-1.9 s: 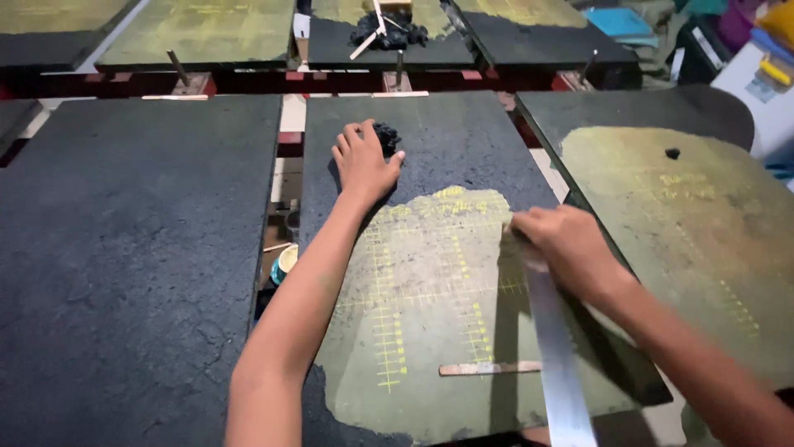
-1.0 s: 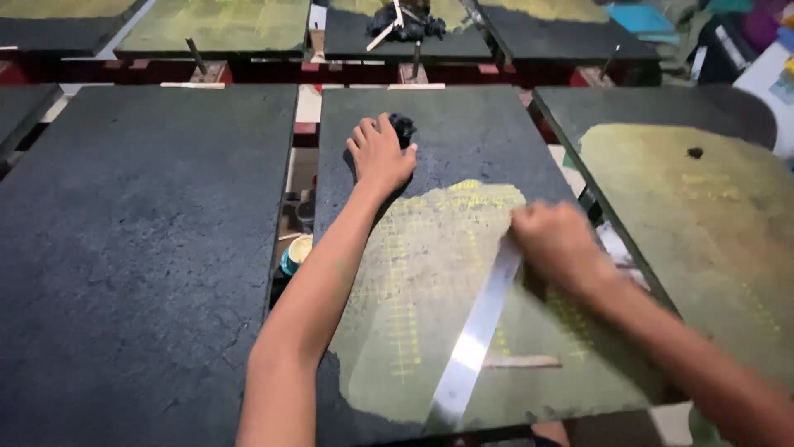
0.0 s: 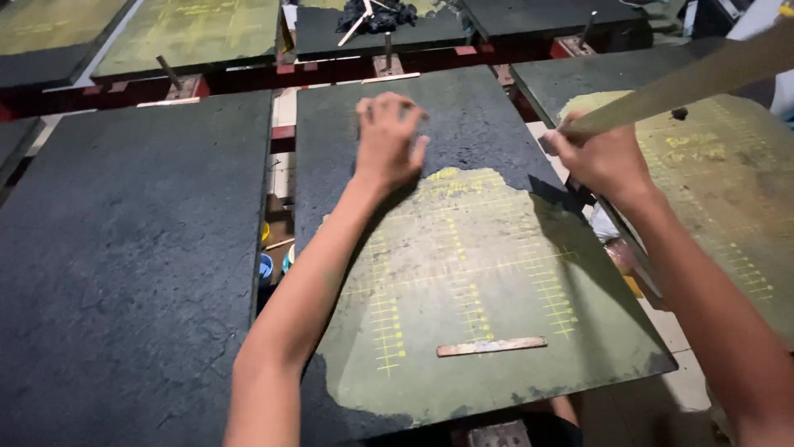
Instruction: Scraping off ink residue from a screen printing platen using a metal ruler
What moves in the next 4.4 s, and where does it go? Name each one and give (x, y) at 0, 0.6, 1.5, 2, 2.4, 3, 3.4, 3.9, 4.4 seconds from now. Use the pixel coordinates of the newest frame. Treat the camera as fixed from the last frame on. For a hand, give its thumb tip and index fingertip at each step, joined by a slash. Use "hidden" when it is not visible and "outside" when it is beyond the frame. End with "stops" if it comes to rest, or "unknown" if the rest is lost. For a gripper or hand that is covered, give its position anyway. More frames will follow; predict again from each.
long metal ruler: (689, 82) (699, 163) (707, 165) (710, 165) (709, 164) (704, 161) (706, 163) (706, 161) (699, 161)
left hand: (423, 137)/(423, 118) (507, 186)/(505, 186) (502, 168)/(506, 165) (516, 189)/(513, 180) (509, 189)/(512, 173) (523, 192)/(525, 179) (516, 190)/(515, 183) (525, 179)/(517, 173) (522, 195)/(528, 185)

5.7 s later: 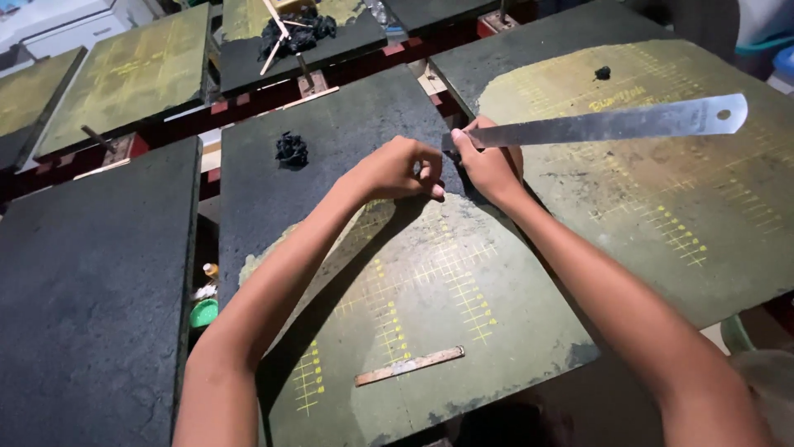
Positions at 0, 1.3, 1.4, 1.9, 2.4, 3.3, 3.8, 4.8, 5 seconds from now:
long metal ruler: (604, 125) (601, 127) (596, 128) (568, 131) (547, 131) (557, 138) (504, 267) (432, 248) (448, 222)
black clump of ink residue: (290, 149) (290, 149) (290, 149) (290, 149) (295, 147) (302, 163) (304, 158) (289, 160) (289, 160)
left hand: (444, 197)/(442, 181) (361, 112)/(355, 146) (315, 106)/(321, 134) (276, 134)/(268, 130) (295, 144)/(287, 125) (301, 145)/(300, 149) (318, 153)/(283, 114) (366, 183)/(370, 174) (362, 181)/(370, 172)
right hand: (454, 132)/(462, 141) (448, 145)/(455, 150) (448, 136)/(457, 143) (450, 137)/(458, 139) (451, 134)/(460, 140) (442, 134)/(453, 139) (418, 173)/(418, 172) (385, 178)/(387, 180) (379, 186)/(381, 189)

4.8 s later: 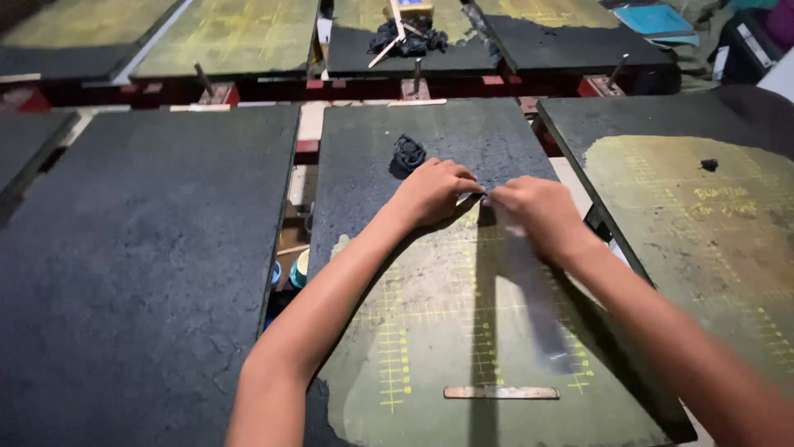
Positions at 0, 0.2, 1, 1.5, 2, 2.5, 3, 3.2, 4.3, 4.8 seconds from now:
long metal ruler: (531, 283) (560, 263) (442, 264) (647, 248) (664, 144) (677, 175) (685, 185) (682, 184) (667, 182) (673, 186)
left hand: (471, 201)/(476, 193) (466, 197)/(476, 191) (467, 197)/(483, 191) (475, 196)/(482, 190) (483, 203)/(482, 196) (487, 198)/(480, 198) (480, 195)/(484, 186) (480, 197)/(476, 189) (492, 184)/(495, 169) (493, 188)/(496, 184)
right hand: (502, 203)/(503, 206) (497, 209)/(496, 212) (492, 204)/(492, 206) (515, 172)/(516, 186) (521, 184)/(525, 196) (538, 166)/(536, 172) (548, 160)/(542, 171) (549, 159)/(544, 171) (558, 154)/(551, 171) (564, 149)/(558, 165)

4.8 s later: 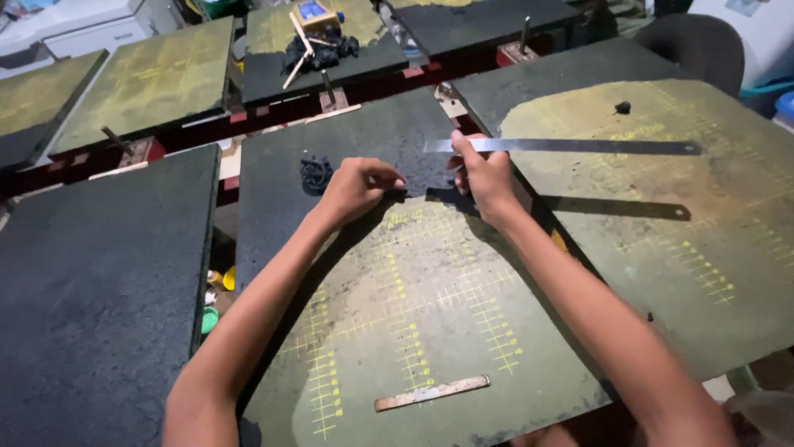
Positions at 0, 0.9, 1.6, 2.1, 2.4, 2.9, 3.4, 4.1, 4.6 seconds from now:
long metal ruler: (564, 145) (561, 141) (571, 171) (587, 134) (543, 130) (532, 269) (460, 314) (500, 281) (528, 276)
left hand: (402, 186)/(404, 181) (330, 161)/(321, 157) (411, 205)/(407, 197) (414, 193)/(404, 188) (409, 191)/(404, 188) (410, 190)/(403, 185) (394, 176)/(391, 174) (407, 201)/(405, 196) (418, 198)/(405, 191)
right hand: (454, 132)/(456, 149) (450, 138)/(454, 152) (424, 156)/(421, 150) (432, 159)/(430, 159) (421, 185)/(421, 180) (421, 218)/(415, 215) (430, 211)/(422, 215) (427, 180)/(431, 184) (430, 185)/(435, 180)

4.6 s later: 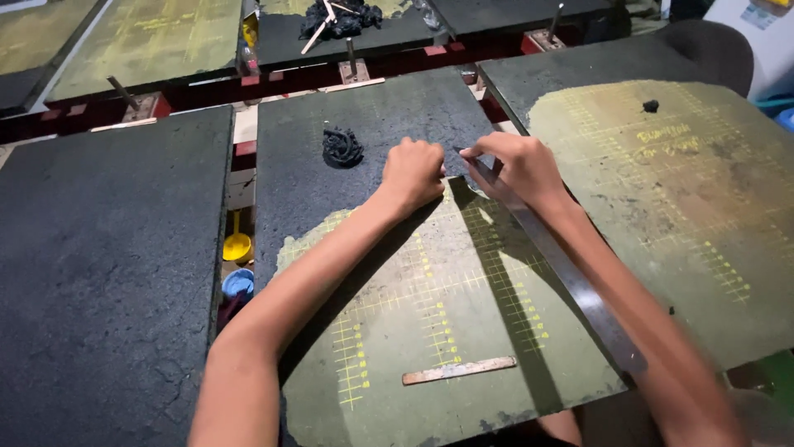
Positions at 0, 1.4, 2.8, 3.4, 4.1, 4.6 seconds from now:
long metal ruler: (558, 261) (590, 212) (541, 267) (541, 262) (556, 215) (545, 230)
left hand: (442, 177)/(429, 169) (436, 165)/(425, 165) (437, 167)/(426, 161) (437, 166)/(427, 160) (438, 167)/(436, 148) (431, 173)/(435, 153)
right hand: (465, 163)/(472, 158) (450, 200)/(452, 187) (449, 188)/(449, 184) (451, 187)/(455, 185) (467, 191)/(469, 187) (473, 186)/(468, 175)

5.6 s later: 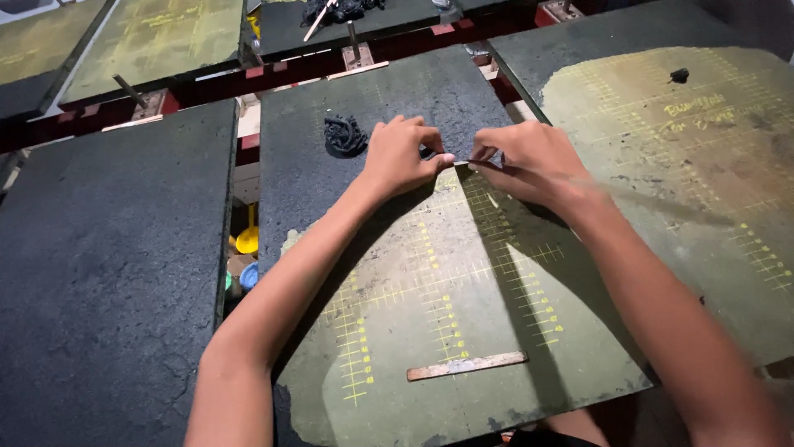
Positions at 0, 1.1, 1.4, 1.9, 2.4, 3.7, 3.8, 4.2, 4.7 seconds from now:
long metal ruler: (593, 189) (617, 186) (619, 187) (613, 190) (605, 223) stops
left hand: (446, 161)/(439, 155) (445, 138)/(439, 145) (441, 155)/(434, 149) (440, 154)/(430, 142) (442, 145)/(437, 139) (440, 155)/(443, 148) (438, 157)/(442, 146) (438, 155)/(443, 145) (413, 134)/(444, 144)
right hand: (480, 163)/(481, 159) (482, 165)/(482, 157) (482, 166)/(481, 156) (480, 171)/(484, 157) (479, 166)/(478, 160) (490, 148)/(491, 147) (490, 149)/(490, 146) (489, 145)/(491, 144) (484, 145)/(489, 146)

